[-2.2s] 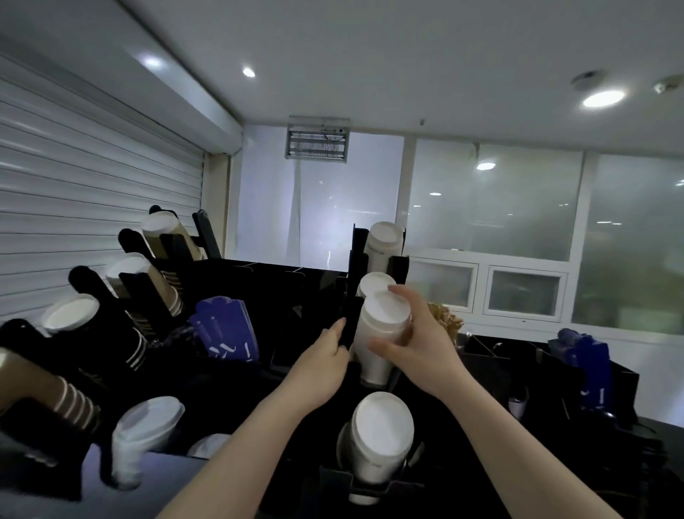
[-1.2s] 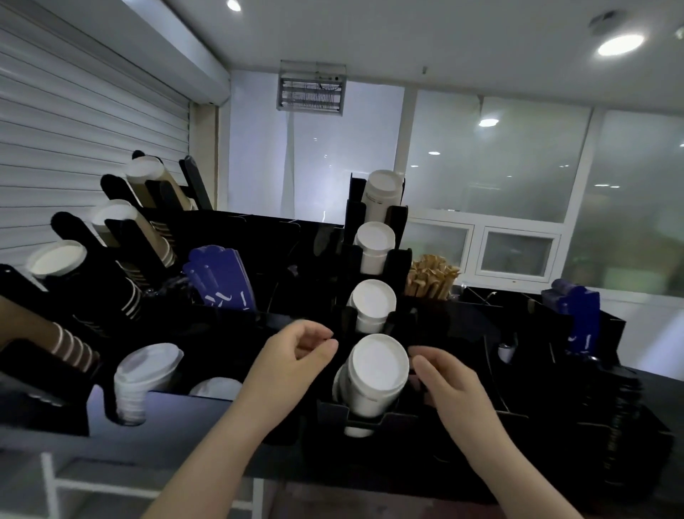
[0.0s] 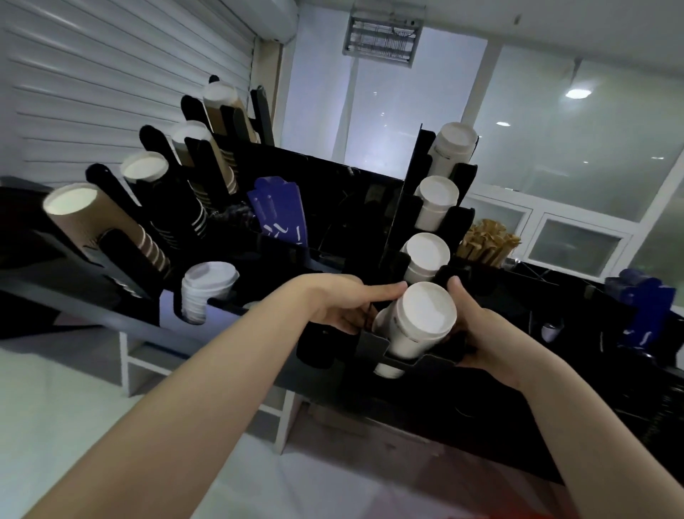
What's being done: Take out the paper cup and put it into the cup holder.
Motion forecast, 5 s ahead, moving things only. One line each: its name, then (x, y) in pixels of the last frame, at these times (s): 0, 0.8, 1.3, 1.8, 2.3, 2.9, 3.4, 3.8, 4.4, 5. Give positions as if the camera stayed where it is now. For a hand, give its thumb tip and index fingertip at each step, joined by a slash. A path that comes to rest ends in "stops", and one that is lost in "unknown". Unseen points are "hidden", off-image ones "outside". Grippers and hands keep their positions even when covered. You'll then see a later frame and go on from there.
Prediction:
white paper cup: (422, 318) (412, 321) (416, 327) (409, 315) (415, 318) (482, 196) (434, 233) (426, 251) (425, 250) (419, 249)
left hand: (406, 286)/(385, 322) (405, 286)/(381, 321) (397, 297)/(380, 320) (392, 290)/(376, 308) (400, 282)/(391, 309) (372, 249)/(378, 239) (364, 261)/(376, 252) (426, 281)/(408, 223) (428, 314)/(405, 235) (518, 375)/(528, 308)
right hand: (446, 279)/(415, 308) (413, 289)/(398, 307) (429, 291)/(429, 329) (431, 277)/(437, 319) (417, 356)/(447, 275) (490, 205)/(536, 162) (433, 235)/(461, 198) (440, 275)/(435, 243) (453, 275)/(427, 246) (557, 395)/(549, 364)

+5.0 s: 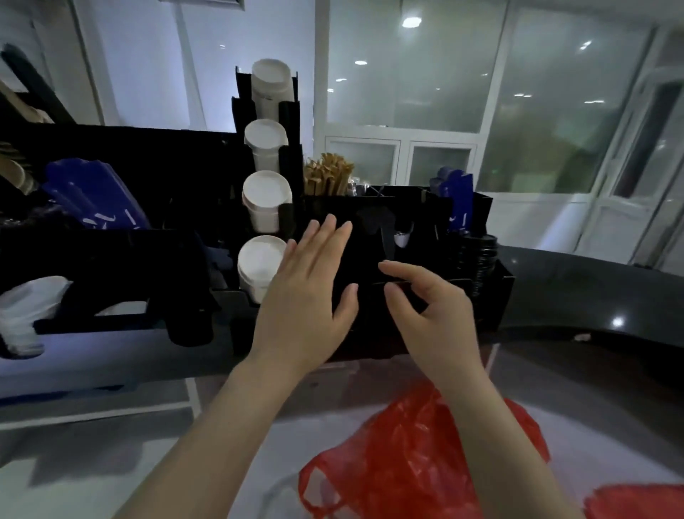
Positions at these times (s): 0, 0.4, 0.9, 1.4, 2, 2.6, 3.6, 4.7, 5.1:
stack of black cup lids: (480, 246) (480, 246) (476, 246) (478, 249) (474, 243) (469, 245) (473, 213) (410, 267) (415, 281)
left hand: (353, 279)/(347, 220) (441, 279)/(438, 231) (429, 268)/(399, 227) (428, 271)/(402, 231) (428, 273)/(404, 234) (424, 275)/(403, 235) (425, 276)/(392, 232) (383, 293)/(351, 249) (381, 295)/(353, 251)
right hand: (386, 284)/(376, 261) (507, 262)/(505, 240) (468, 272)/(456, 227) (469, 270)/(462, 227) (464, 258)/(462, 225) (460, 272)/(462, 232) (461, 239)/(480, 195) (409, 303)/(414, 259) (410, 312)/(406, 272)

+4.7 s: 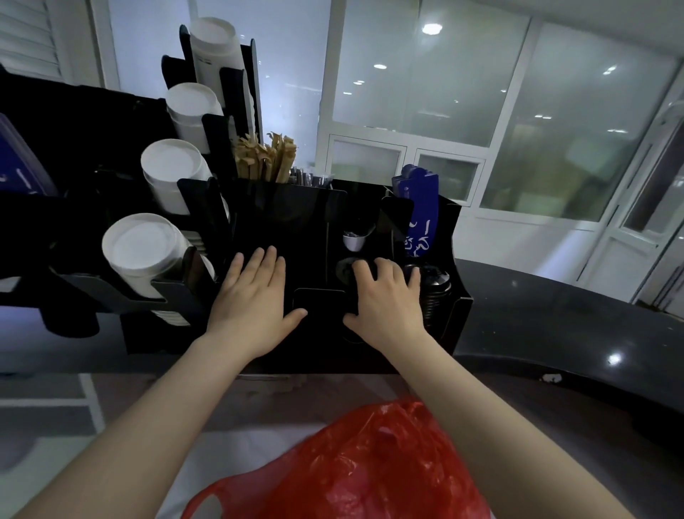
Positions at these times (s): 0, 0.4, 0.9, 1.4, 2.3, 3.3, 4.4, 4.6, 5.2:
stack of black cup lids: (353, 273) (355, 290) (357, 292) (360, 262) (273, 259) hidden hidden hidden hidden
stack of black cup lids: (432, 284) (432, 284) (432, 284) (432, 284) (432, 284) (411, 288) (397, 243) (389, 251) (360, 260)
small stack of black cup lids: hidden hidden hidden hidden hidden hidden (406, 297) outside outside
left hand: (309, 300)/(280, 244) (306, 302)/(283, 247) (306, 304)/(284, 250) (302, 308)/(283, 251) (253, 361)/(242, 290) (277, 321)/(273, 266) (272, 325)/(271, 276) (273, 326)/(271, 276) (276, 321)/(274, 270)
right hand: (345, 314)/(358, 265) (343, 325)/(347, 279) (354, 315)/(355, 292) (366, 285)/(370, 261) (285, 280)/(287, 262) (405, 292)/(399, 269) (414, 268)/(420, 239) (403, 273)/(408, 245) (366, 288)/(369, 258)

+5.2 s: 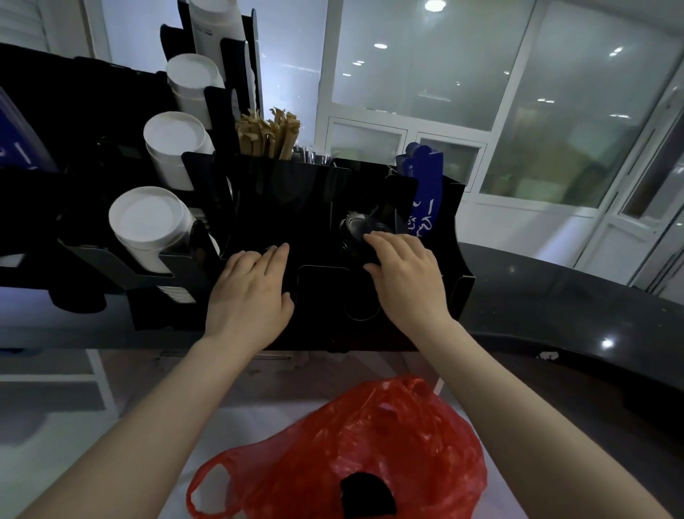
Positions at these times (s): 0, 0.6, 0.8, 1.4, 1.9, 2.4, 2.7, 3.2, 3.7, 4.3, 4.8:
stack of black cup lids: (364, 238) (359, 279) stops
small stack of black cup lids: (368, 497) (368, 497) (368, 497) (363, 502) (362, 496) (377, 393) (365, 357) (317, 330) (294, 321) (282, 317) (165, 360)
small stack of black cup lids: hidden hidden hidden (428, 281) (428, 281) (428, 281) (428, 281) (442, 291) (432, 279) (417, 238) (299, 229)
left hand: (280, 298)/(278, 247) (280, 299)/(278, 249) (284, 297)/(283, 244) (278, 302)/(275, 248) (275, 307)/(275, 252) (315, 322)/(314, 272) (356, 341)/(367, 325) (309, 317)/(325, 313) (292, 314)/(301, 301) (271, 315)/(288, 299) (162, 369)/(189, 317)
right hand: (370, 266)/(373, 236) (364, 295)/(353, 272) (360, 300)/(356, 260) (371, 500)/(372, 458) outside/(373, 437) (361, 422)/(398, 343) (352, 387)/(386, 309) (438, 296)/(436, 276) (426, 289)/(424, 263) (423, 256)/(429, 229) (303, 252)/(309, 217)

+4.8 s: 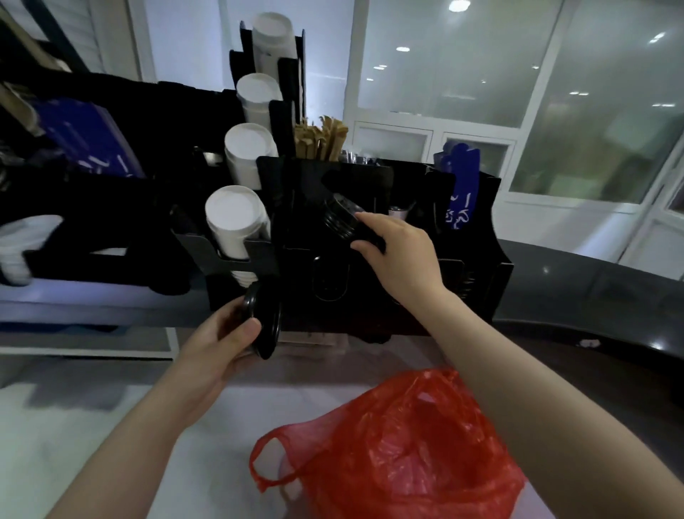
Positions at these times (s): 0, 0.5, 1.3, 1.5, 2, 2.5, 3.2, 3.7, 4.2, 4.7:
small stack of black cup lids: (262, 319) (221, 326) (267, 308) (314, 294) (328, 301) (336, 307) (359, 312) (363, 311) (260, 317) outside
small stack of black cup lids: (349, 220) (325, 260) (328, 269) stops
stack of black cup lids: (465, 289) (465, 289) (465, 289) (467, 288) (470, 285) (469, 282) (470, 275) (478, 238) (355, 220) (137, 171)
left hand: (257, 329)/(264, 294) (231, 343)/(231, 300) (265, 314)/(272, 280) (312, 302)/(308, 269) (330, 322)/(320, 276) (334, 330)/(329, 283) (352, 337)/(348, 286) (355, 335)/(352, 284) (281, 342)/(269, 289) (62, 319)/(54, 259)
right hand: (354, 240)/(358, 210) (325, 272)/(330, 260) (373, 279)/(370, 252) (456, 276)/(451, 254) (462, 283)/(456, 262) (456, 291)/(457, 259) (470, 282)/(468, 251) (477, 256)/(490, 233) (370, 262)/(384, 221) (172, 212)/(189, 181)

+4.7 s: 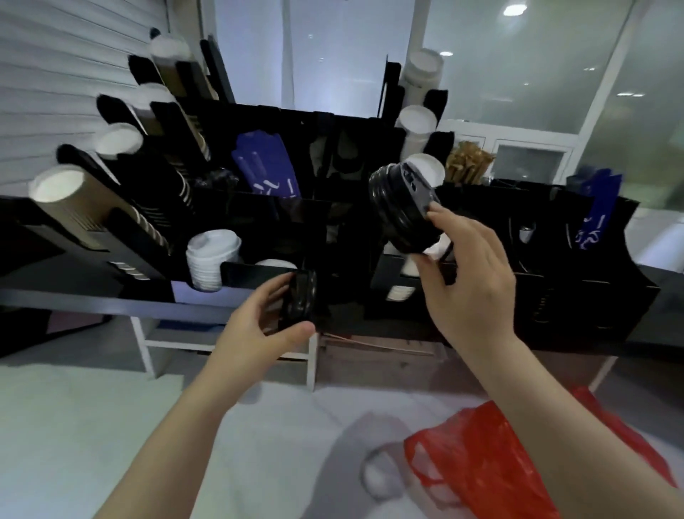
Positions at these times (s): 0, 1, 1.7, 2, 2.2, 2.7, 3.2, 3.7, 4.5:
small stack of black cup lids: (299, 302) (206, 267) (244, 259) (302, 250) (333, 250) (326, 274) (325, 280) (337, 282) (360, 286)
stack of black cup lids: (405, 207) (326, 280) hidden hidden hidden hidden hidden hidden hidden
left hand: (312, 324)/(296, 273) (232, 299)/(233, 251) (260, 290)/(257, 237) (316, 275)/(311, 225) (346, 270)/(337, 229) (342, 283)/(346, 255) (339, 267)/(347, 260) (342, 279)/(346, 246) (428, 352)/(420, 329)
right hand: (421, 240)/(438, 214) (343, 288)/(340, 282) (325, 309)/(326, 264) (360, 333)/(353, 306) (409, 346)/(401, 319) (441, 359)/(433, 332) (450, 370)/(440, 341) (469, 375)/(459, 349) (523, 329)/(512, 314)

